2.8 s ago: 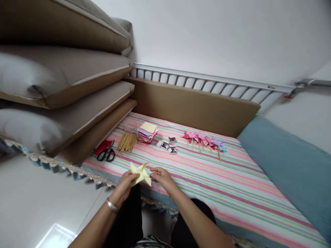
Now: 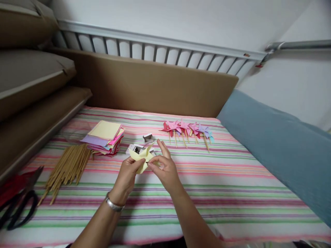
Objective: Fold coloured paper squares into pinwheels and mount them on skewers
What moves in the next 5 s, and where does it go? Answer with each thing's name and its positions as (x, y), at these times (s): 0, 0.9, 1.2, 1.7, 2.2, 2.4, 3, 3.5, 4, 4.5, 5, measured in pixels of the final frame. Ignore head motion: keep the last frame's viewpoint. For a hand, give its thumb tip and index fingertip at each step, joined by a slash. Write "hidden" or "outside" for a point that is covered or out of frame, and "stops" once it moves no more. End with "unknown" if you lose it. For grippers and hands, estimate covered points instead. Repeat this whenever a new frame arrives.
yellow paper pinwheel: (143, 158) (146, 160) (146, 160) (147, 160) (148, 160) (148, 160) (149, 160) (149, 160) (150, 160) (146, 161) (124, 161)
left hand: (147, 158)/(146, 154) (150, 160)/(149, 156) (149, 161)/(150, 157) (151, 164)/(151, 159) (151, 164)/(151, 158) (151, 164)/(151, 158) (152, 163)/(151, 158) (152, 163)/(151, 158) (152, 163)/(151, 158) (147, 162)/(148, 157) (120, 165)/(125, 157)
right hand: (149, 162)/(148, 164) (151, 163)/(150, 164) (151, 163)/(151, 165) (152, 164)/(153, 164) (151, 163)/(156, 147) (151, 164)/(156, 146) (152, 164)/(157, 146) (152, 163)/(159, 143) (153, 163)/(160, 143) (153, 162)/(161, 144) (133, 159)/(128, 156)

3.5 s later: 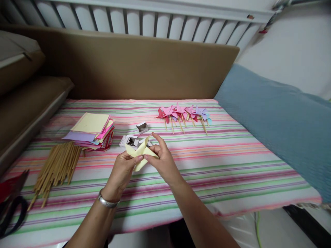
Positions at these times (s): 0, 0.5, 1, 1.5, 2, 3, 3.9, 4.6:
yellow paper pinwheel: (142, 152) (142, 153) (138, 154) (99, 163) (70, 158) (145, 162) (140, 163) (140, 164)
wooden skewer: hidden hidden hidden hidden (115, 171) (144, 155) (140, 156) (139, 156)
left hand: (144, 156)/(144, 149) (145, 155)/(144, 150) (138, 155)/(140, 149) (92, 169)/(102, 157) (67, 160)/(73, 148) (144, 162)/(144, 161) (136, 160)/(137, 159) (136, 159)/(137, 159)
right hand: (145, 155)/(151, 133) (146, 155)/(153, 133) (145, 155)/(154, 133) (122, 155)/(119, 150) (119, 173)/(122, 175) (143, 156)/(145, 155) (140, 158)/(142, 157) (140, 158)/(143, 157)

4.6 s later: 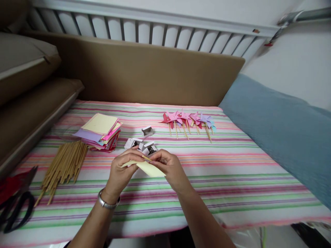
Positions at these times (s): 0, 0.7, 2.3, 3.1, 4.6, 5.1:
yellow paper pinwheel: (147, 167) (147, 167) (146, 160) (127, 150) (211, 117) (205, 117)
wooden skewer: (147, 159) (147, 159) (155, 159) (145, 158) (209, 128) (204, 128)
left hand: (144, 162)/(145, 162) (144, 162)/(145, 163) (142, 159)/(139, 158) (131, 150)/(126, 146) unknown
right hand: (148, 162)/(150, 161) (148, 161)/(150, 160) (149, 158)/(146, 157) (150, 162)/(148, 160) (206, 129)/(207, 128) unknown

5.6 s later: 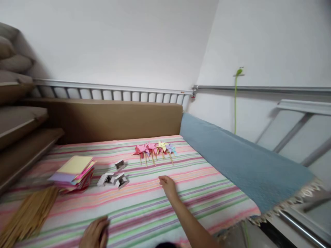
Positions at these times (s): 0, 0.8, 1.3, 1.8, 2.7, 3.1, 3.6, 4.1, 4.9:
yellow paper square with diagonal slits: (76, 165) (76, 165) (76, 165) (76, 165) (82, 162) (81, 163) (80, 164) (77, 158) (115, 174)
left hand: (107, 227)/(110, 220) (40, 214)/(44, 212) (77, 175)/(80, 167) unknown
right hand: (160, 176)/(159, 178) (101, 219)/(97, 221) (100, 221)/(95, 224) (100, 220)/(95, 224) (100, 221)/(95, 223) (100, 221)/(95, 224) (99, 221)/(95, 224) (100, 217)/(95, 220) (120, 175)/(121, 177)

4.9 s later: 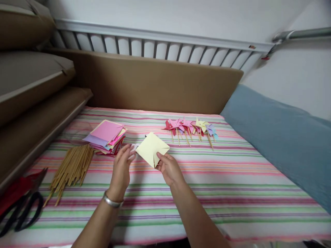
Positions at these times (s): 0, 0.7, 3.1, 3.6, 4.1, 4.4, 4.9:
yellow paper square with diagonal slits: (152, 149) (141, 154) (139, 150) (140, 151) (140, 149) (139, 149) (144, 151)
left hand: (132, 149)/(133, 145) (141, 154)/(141, 150) (138, 152)/(138, 144) (139, 152)/(138, 143) (138, 150)/(142, 143) (138, 150)/(142, 143) (142, 154)/(146, 150)
right hand: (156, 152)/(155, 153) (153, 160)/(156, 148) unknown

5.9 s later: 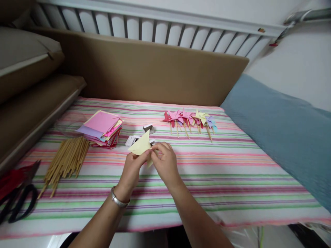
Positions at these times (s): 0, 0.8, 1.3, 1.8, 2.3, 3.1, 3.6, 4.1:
yellow paper square with diagonal slits: (142, 145) (149, 157) (137, 149) (133, 149) (137, 149) (145, 152) (148, 157) (149, 163)
left hand: (149, 150)/(151, 147) (151, 158)/(152, 155) (140, 149)/(140, 146) (134, 148)/(135, 145) (139, 151)/(139, 148) (146, 159)/(146, 160) unknown
right hand: (152, 150)/(151, 151) (150, 156)/(153, 140) (151, 154)/(150, 144) (147, 161)/(136, 156) (144, 160)/(140, 160) (147, 159)/(146, 161) (147, 163)/(147, 143) (146, 166)/(144, 153)

